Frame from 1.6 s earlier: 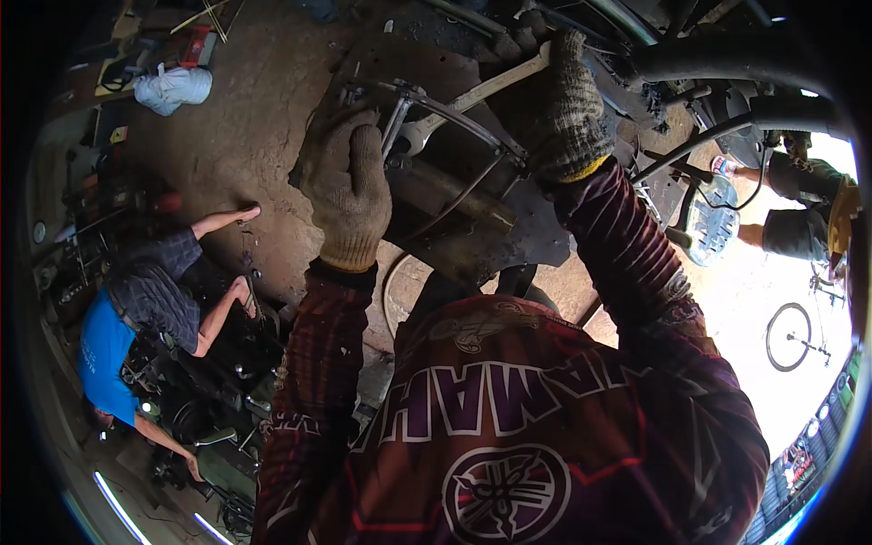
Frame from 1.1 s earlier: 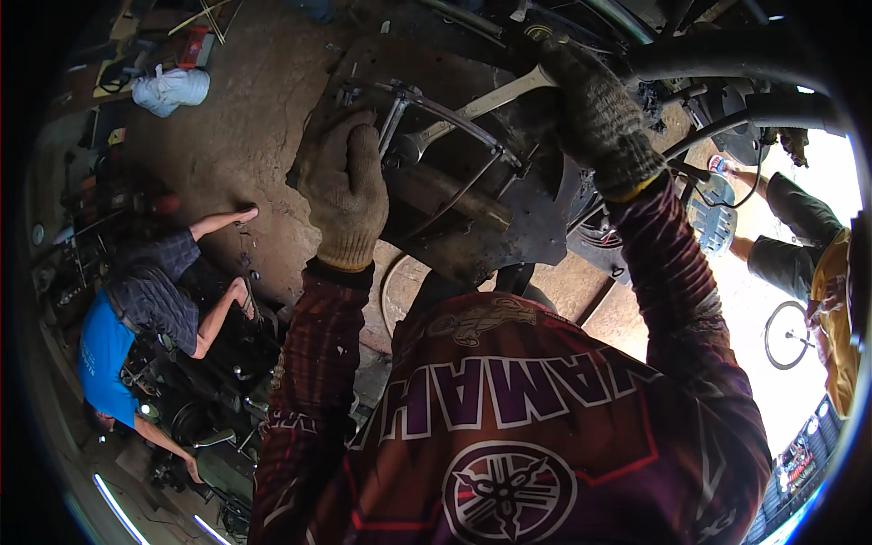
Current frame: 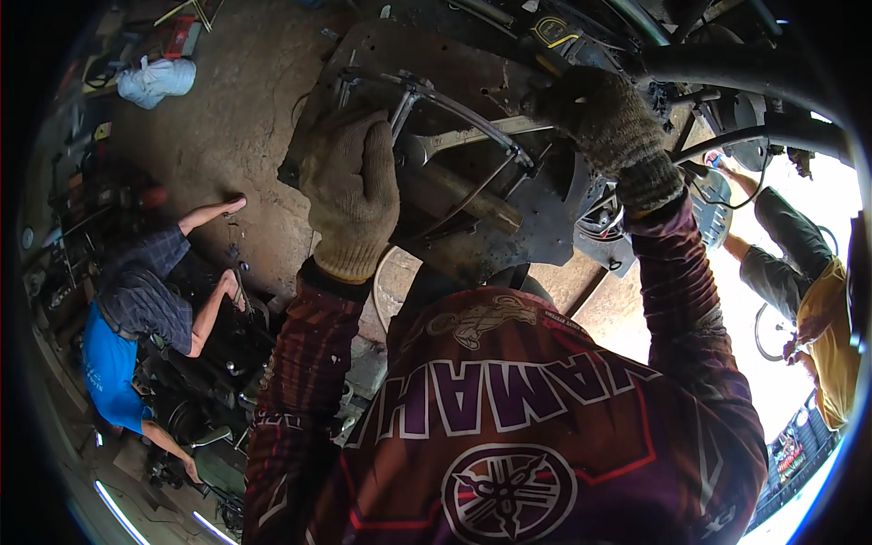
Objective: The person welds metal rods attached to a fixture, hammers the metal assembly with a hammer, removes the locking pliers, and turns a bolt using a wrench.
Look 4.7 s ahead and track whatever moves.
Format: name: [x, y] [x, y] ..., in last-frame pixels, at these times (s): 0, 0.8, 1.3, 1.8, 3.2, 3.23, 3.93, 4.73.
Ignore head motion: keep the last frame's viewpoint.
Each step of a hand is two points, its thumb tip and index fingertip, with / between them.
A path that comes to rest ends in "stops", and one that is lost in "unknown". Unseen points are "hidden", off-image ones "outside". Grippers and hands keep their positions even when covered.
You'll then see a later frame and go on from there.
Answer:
large silver wrench: [496, 128] [468, 63] [487, 124] [490, 120] [492, 135] [493, 134] [436, 74] [396, 54]
right hand: [530, 109]/[544, 99] [483, 18]/[501, 5] [544, 88]/[549, 85] [545, 94]/[546, 68] [561, 97]/[558, 96] [561, 98]/[558, 97] outside outside

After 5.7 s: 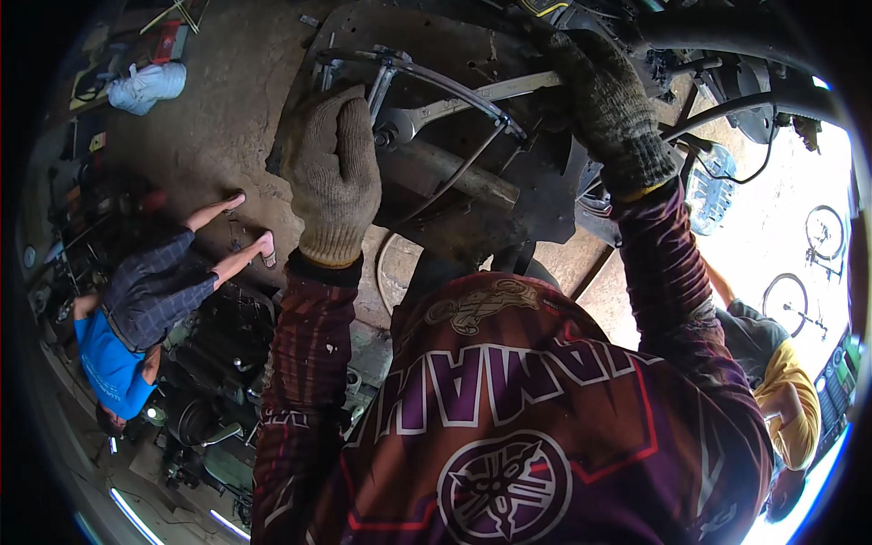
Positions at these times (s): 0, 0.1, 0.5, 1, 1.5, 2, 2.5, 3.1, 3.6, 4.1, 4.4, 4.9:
large silver wrench: [474, 97] [473, 94] [424, 45] [438, 27] [474, 89] [383, 33] [455, 33] [474, 84] [438, 60] [394, 37] [437, 34] [476, 86]
right hand: [547, 40]/[542, 35] [536, 35]/[531, 24] outside outside [536, 51]/[527, 10] outside [531, 2]/outside [543, 44]/[532, 7] outside outside outside [552, 22]/[545, 17]

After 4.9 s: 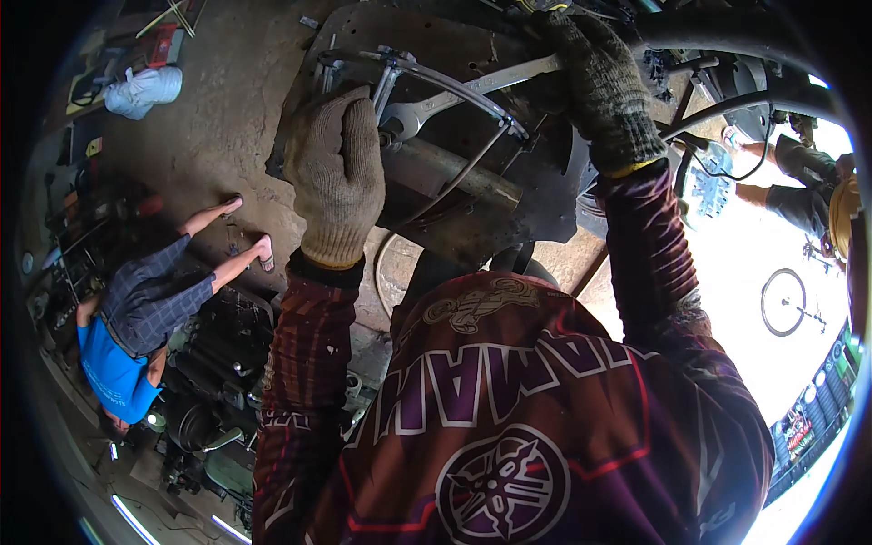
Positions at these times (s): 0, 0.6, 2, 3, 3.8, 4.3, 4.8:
large silver wrench: [476, 89] [426, 48] [481, 96] [463, 85] [362, 31] [496, 60] [477, 86]
dark hex bolt: [390, 134] [389, 142] [395, 141] [391, 135] [394, 120] [396, 111] [385, 133]
right hand: [551, 25]/[543, 20] outside [548, 34]/[545, 35] [484, 17]/[482, 8] outside [571, 2]/outside [558, 36]/[555, 28]

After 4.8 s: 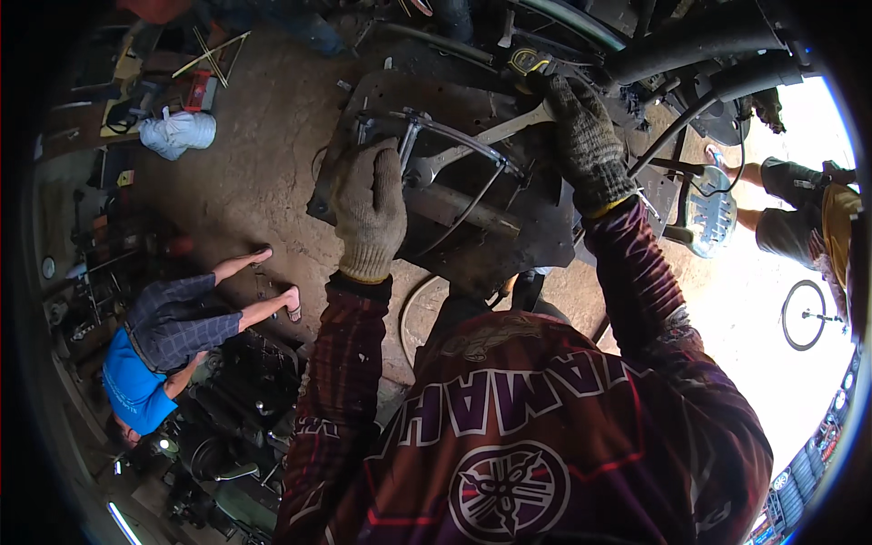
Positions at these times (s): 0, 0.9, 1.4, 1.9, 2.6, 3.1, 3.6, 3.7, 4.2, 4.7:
large silver wrench: [484, 138] [489, 114] [409, 97] [454, 67] [490, 139] [490, 145] [492, 149] [483, 146] [399, 110] [456, 70]
left hand: [387, 154]/[386, 142] [284, 184]/[261, 169] [155, 401]/[151, 396] [395, 155]/[388, 134] [382, 158]/[379, 141] [386, 162]/[382, 142] [391, 156]/[390, 140] [386, 160]/[381, 142] [406, 169]/[399, 151] [391, 158]/[385, 140]
right hand: [541, 88]/[542, 82] [523, 72]/[509, 52] [417, 42]/[421, 34] outside [549, 79]/[538, 79] [548, 98]/[536, 88] [542, 114]/[538, 109] [526, 109]/[523, 109] [354, 58]/[367, 55] outside/[484, 1]

